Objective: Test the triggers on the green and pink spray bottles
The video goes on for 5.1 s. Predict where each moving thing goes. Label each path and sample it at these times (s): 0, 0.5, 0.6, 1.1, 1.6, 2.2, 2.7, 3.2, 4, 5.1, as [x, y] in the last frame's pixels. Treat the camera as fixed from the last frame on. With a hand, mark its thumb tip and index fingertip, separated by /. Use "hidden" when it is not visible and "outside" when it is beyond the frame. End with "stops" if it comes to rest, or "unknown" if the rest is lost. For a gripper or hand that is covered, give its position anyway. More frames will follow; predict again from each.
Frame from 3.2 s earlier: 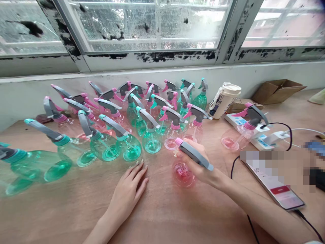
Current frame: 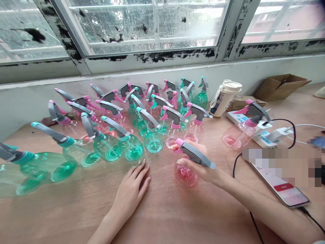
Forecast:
pink spray bottle: [189, 167] [188, 166] [189, 168] [225, 151] [215, 133] [213, 129] stops
pale pink spray bottle: [242, 131] [242, 131] [242, 131] [242, 131] [242, 131] [242, 131] [242, 131] [217, 150] [157, 196] [148, 199]
left hand: [149, 178]/[151, 167] [150, 180]/[150, 168] [150, 181]/[150, 168] [150, 181]/[151, 168] [150, 181]/[150, 168] [150, 180]/[150, 169] [150, 179]/[150, 167] [150, 180]/[151, 169] [140, 177]/[145, 170] [142, 178]/[146, 174]
right hand: [176, 161]/[176, 153] [179, 168]/[179, 157] [183, 171]/[184, 166] [220, 148]/[227, 147] [210, 127]/[218, 127] [212, 125]/[220, 119] [251, 132]/[259, 132] unknown

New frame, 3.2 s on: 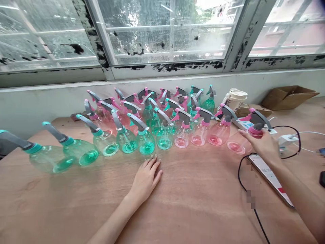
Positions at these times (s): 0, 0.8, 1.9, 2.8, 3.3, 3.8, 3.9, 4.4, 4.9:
pale pink spray bottle: [223, 147] [169, 178] [162, 175] stops
left hand: [161, 171]/[161, 162] [153, 167]/[157, 162] [154, 168]/[157, 165] [154, 168]/[157, 164] [154, 168]/[157, 164] [154, 168]/[157, 167] [154, 168]/[157, 167] [154, 168]/[158, 166] [155, 168]/[159, 169]

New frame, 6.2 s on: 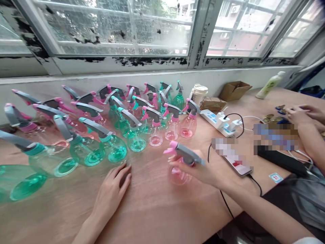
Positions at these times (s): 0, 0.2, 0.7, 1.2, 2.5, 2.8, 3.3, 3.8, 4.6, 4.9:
pale pink spray bottle: [183, 167] [201, 148] [207, 128] [204, 122] [207, 125] stops
pale green spray bottle: outside outside outside outside outside outside [41, 210] [127, 201] [173, 169] [171, 168]
left hand: [130, 176]/[131, 168] [130, 175]/[131, 167] [130, 175]/[130, 167] [129, 174]/[130, 167] outside outside unknown
right hand: [173, 164]/[169, 155] [197, 138]/[198, 140] [204, 119]/[205, 121] [202, 111]/[200, 112] [117, 200]/[128, 197] [102, 233]/[113, 229] [126, 212]/[136, 209] [129, 227]/[125, 164] [164, 160]/[159, 152] [162, 161]/[160, 156]

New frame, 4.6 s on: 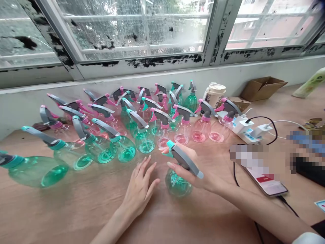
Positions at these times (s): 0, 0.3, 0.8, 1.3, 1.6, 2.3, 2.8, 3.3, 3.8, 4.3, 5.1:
pale green spray bottle: [180, 178] [177, 175] [180, 175] [179, 176] [180, 176] [181, 177] [180, 177] [181, 177] [181, 177] [181, 178] [118, 215]
left hand: [157, 179]/[158, 164] [158, 178]/[157, 164] [158, 178]/[157, 165] [158, 178]/[158, 167] [158, 179]/[158, 167] [158, 179]/[158, 166] [159, 179]/[158, 166] [158, 179]/[158, 166] [158, 178]/[158, 166] [160, 183]/[160, 169] [121, 237]/[114, 202]
right hand: [170, 166]/[164, 158] [167, 167]/[165, 163] [168, 168]/[164, 159] [169, 166]/[167, 165] [169, 167]/[167, 162] [170, 168]/[169, 166] [170, 169]/[165, 158] [172, 169]/[167, 162] [172, 170]/[167, 161] [171, 171]/[166, 161] outside/[81, 203]

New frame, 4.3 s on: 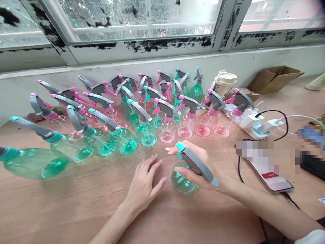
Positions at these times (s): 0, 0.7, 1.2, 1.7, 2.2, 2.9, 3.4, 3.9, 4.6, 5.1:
pale green spray bottle: [187, 174] [119, 210] outside [5, 179] outside stops
green spray bottle: [32, 162] [32, 162] [32, 162] [32, 162] [32, 162] [21, 190] [155, 209] [183, 173] [175, 163] [179, 164]
left hand: [162, 177]/[162, 163] [123, 231]/[115, 197] outside outside [37, 178]/outside [37, 190]/outside [162, 219]/[152, 191] [189, 187]/[175, 162] [155, 169]/[158, 162] [155, 169]/[158, 162]
right hand: [177, 169]/[172, 157] outside/[79, 201] [81, 242]/[78, 231] [113, 221]/[114, 219] [117, 218]/[118, 217] [136, 214]/[133, 214] [134, 223]/[137, 164] [174, 159]/[174, 142] [171, 161]/[160, 152] [178, 162]/[163, 152]

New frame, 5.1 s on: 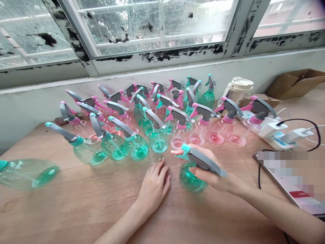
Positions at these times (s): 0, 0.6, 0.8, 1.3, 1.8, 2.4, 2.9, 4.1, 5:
green spray bottle: [195, 173] [195, 172] [194, 171] [194, 171] [194, 171] [193, 171] [193, 171] [192, 173] [175, 186]
left hand: [167, 175]/[170, 168] [167, 175]/[170, 168] [167, 175]/[170, 168] [167, 175]/[170, 168] [167, 175]/[171, 166] [167, 175]/[170, 166] [168, 175]/[170, 166] [168, 176]/[171, 166] [167, 206]/[166, 177]
right hand: [193, 170]/[178, 159] [189, 161]/[187, 164] [186, 160]/[183, 160] [186, 160]/[185, 164] [186, 159]/[187, 164] [186, 158]/[186, 163] [186, 160]/[179, 156] [186, 161]/[179, 157] [167, 170]/[160, 162]

